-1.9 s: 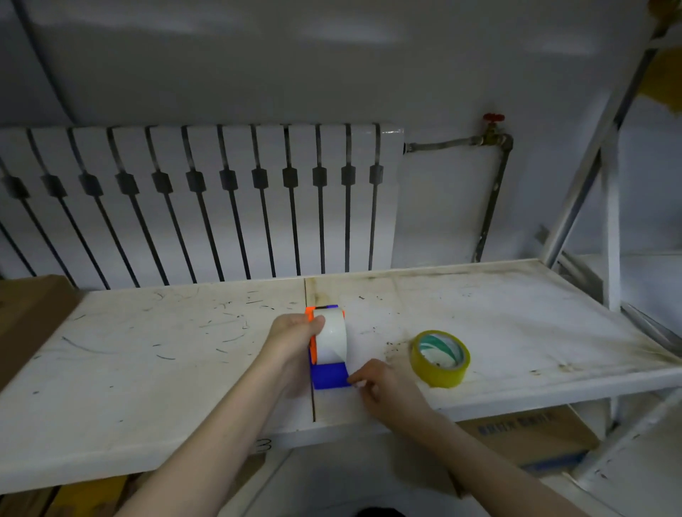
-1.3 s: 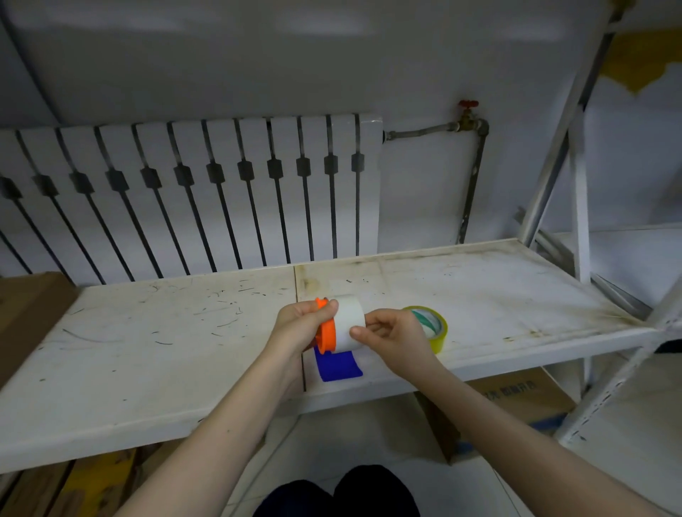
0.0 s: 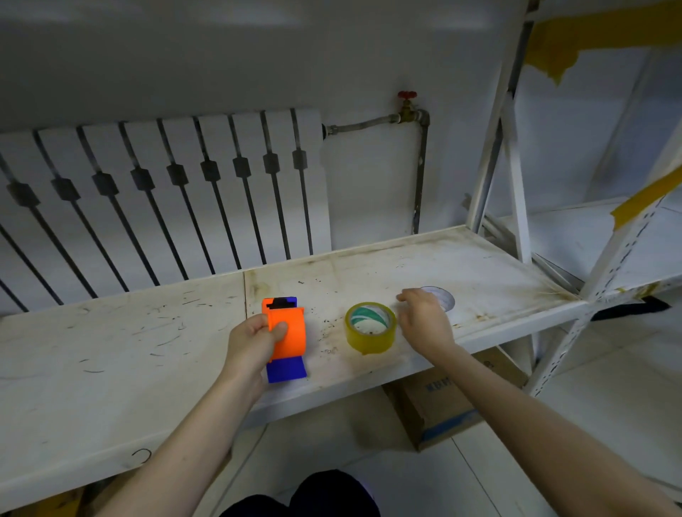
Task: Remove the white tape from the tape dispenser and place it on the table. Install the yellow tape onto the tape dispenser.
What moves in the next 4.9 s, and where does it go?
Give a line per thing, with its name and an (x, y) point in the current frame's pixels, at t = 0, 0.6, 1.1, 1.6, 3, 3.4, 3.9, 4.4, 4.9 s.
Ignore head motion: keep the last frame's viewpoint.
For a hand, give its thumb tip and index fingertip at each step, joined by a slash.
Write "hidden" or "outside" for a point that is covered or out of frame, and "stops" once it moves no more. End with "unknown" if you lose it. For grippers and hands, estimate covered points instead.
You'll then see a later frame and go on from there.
orange and blue tape dispenser: (285, 338) (269, 352) (264, 365) (256, 360) (274, 363) (276, 368) (270, 374) (275, 390) (269, 395)
yellow tape roll: (370, 327) (367, 326) (361, 331) (310, 322) (272, 366) (262, 375) (259, 383) (263, 388) (251, 387)
left hand: (284, 322)/(283, 315) (265, 329)/(258, 326) (259, 347)/(252, 356) (243, 352)/(245, 351) (268, 371)/(275, 359) (254, 392)/(260, 381) (252, 389)/(261, 380) (255, 393)/(263, 383) (242, 372)/(249, 384)
right hand: (403, 309)/(400, 297) (365, 337)/(366, 330) (345, 355)/(372, 303) (304, 318)/(307, 314) (277, 381)/(285, 319) (265, 358)/(273, 328) (249, 367)/(247, 349) (270, 347)/(265, 345) (259, 354)/(258, 358)

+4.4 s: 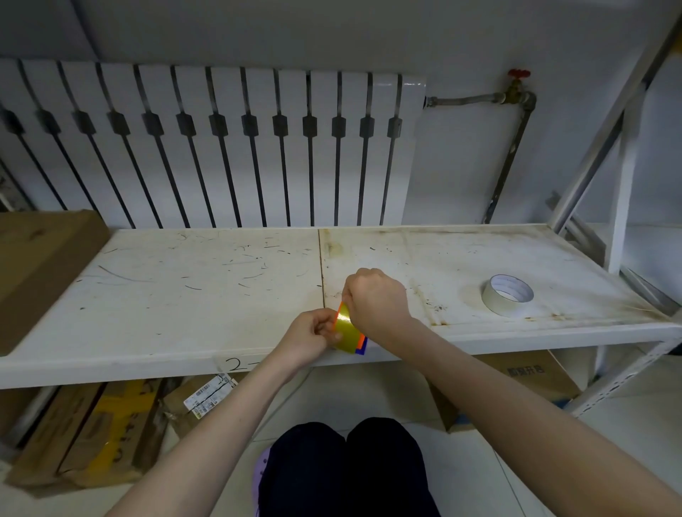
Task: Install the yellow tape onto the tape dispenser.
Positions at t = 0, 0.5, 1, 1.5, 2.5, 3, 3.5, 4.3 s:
orange and blue tape dispenser: (357, 335) (352, 337) (362, 345) (362, 346) (364, 347) (363, 347) (355, 346) (358, 342)
yellow tape roll: (347, 330) (339, 327) (343, 322) (345, 322) (356, 322) (349, 324) (341, 321) (346, 315)
left hand: (338, 334)/(349, 326) (332, 312)/(336, 324) (363, 325)/(342, 309) (362, 331)/(345, 308) (377, 332)/(359, 309) (372, 339)/(351, 311) (363, 336)/(345, 308) (366, 324)/(349, 299)
right hand: (359, 296)/(353, 293) (352, 298)/(349, 303) (355, 288)/(356, 304) (365, 298)/(369, 298) (388, 292)/(384, 294) (390, 270)/(384, 272) (410, 303)/(410, 302) (406, 302)/(416, 298)

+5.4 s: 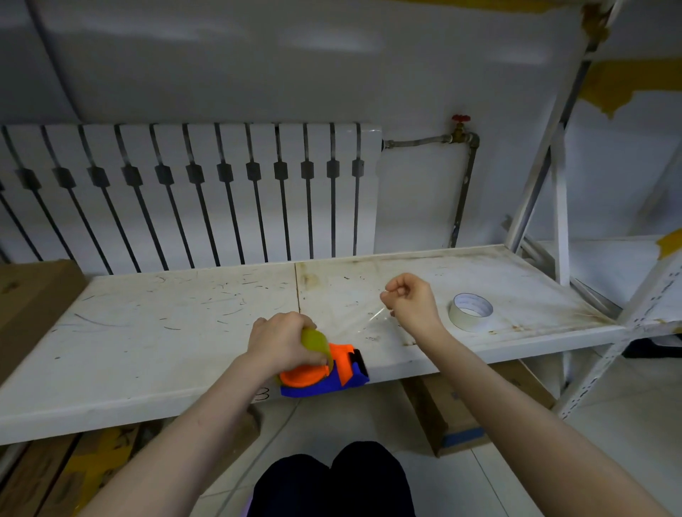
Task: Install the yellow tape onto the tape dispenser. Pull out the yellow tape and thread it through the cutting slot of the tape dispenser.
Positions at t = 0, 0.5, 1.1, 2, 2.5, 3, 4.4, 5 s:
orange and blue tape dispenser: (326, 372) (307, 358) (315, 357) (318, 357) (318, 359) (318, 358) (322, 356) (302, 357)
yellow tape roll: (313, 344) (292, 337) (272, 337) (272, 338) (270, 338) (270, 338) (272, 340) (276, 344)
left hand: (330, 357)/(315, 325) (307, 351)/(295, 320) (327, 340)/(333, 328) (324, 361)/(324, 353) (322, 359)/(318, 357) (312, 357)/(316, 357) (319, 354)/(327, 331) (350, 366)/(335, 343)
right hand: (384, 295)/(386, 291) (378, 333)/(385, 329) (370, 335)/(378, 332) (365, 352)/(373, 358) (364, 359)/(368, 366) (367, 347)/(369, 354) (371, 331)/(373, 335) (376, 336)/(374, 334)

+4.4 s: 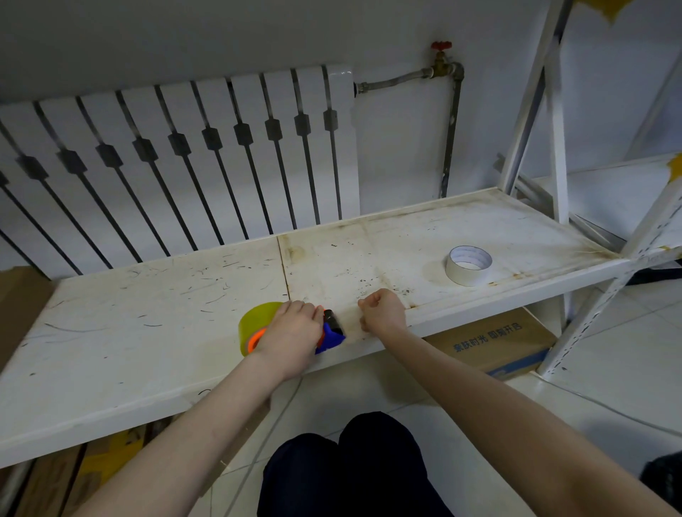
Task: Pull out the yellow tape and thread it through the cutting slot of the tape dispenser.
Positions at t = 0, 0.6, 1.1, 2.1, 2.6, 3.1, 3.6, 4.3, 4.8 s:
orange and blue tape dispenser: (314, 335) (294, 339) (320, 329) (326, 317) (320, 318) stops
yellow tape roll: (259, 325) (264, 329) (264, 328) (300, 352) (295, 352) stops
left hand: (311, 333)/(317, 308) (346, 341)/(328, 318) (352, 322)/(332, 292) (349, 308)/(328, 272) (346, 313)/(322, 274) (345, 312)/(326, 265) (344, 316)/(324, 267) stops
right hand: (365, 301)/(367, 305) (371, 305)/(369, 304) (373, 264)/(365, 265) (326, 241)/(317, 240) (345, 249)/(338, 247) (351, 251)/(345, 248) (349, 276)/(343, 274) (355, 266)/(350, 266) (363, 273)/(359, 272)

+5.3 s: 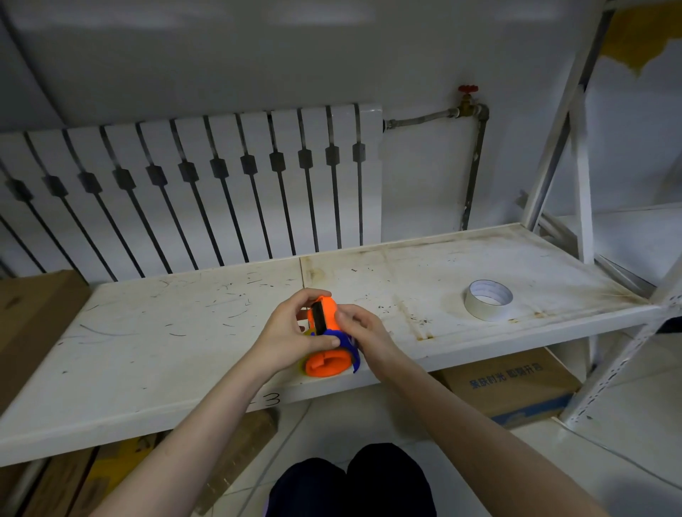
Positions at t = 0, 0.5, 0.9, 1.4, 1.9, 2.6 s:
orange and blue tape dispenser: (329, 339) (328, 339) (328, 339) (319, 337) (319, 324) (432, 280)
yellow tape roll: (311, 364) (310, 364) (311, 364) (310, 362) (326, 349) (427, 292)
left hand: (341, 340)/(331, 295) (337, 339)/(328, 294) (336, 340)/(326, 294) (329, 331)/(310, 292) (309, 286)/(286, 296) (345, 310)/(346, 310)
right hand: (333, 313)/(326, 313) (333, 307)/(325, 314) (334, 308)/(325, 316) (341, 300)/(332, 288) (323, 384)/(343, 307) (410, 306)/(453, 276)

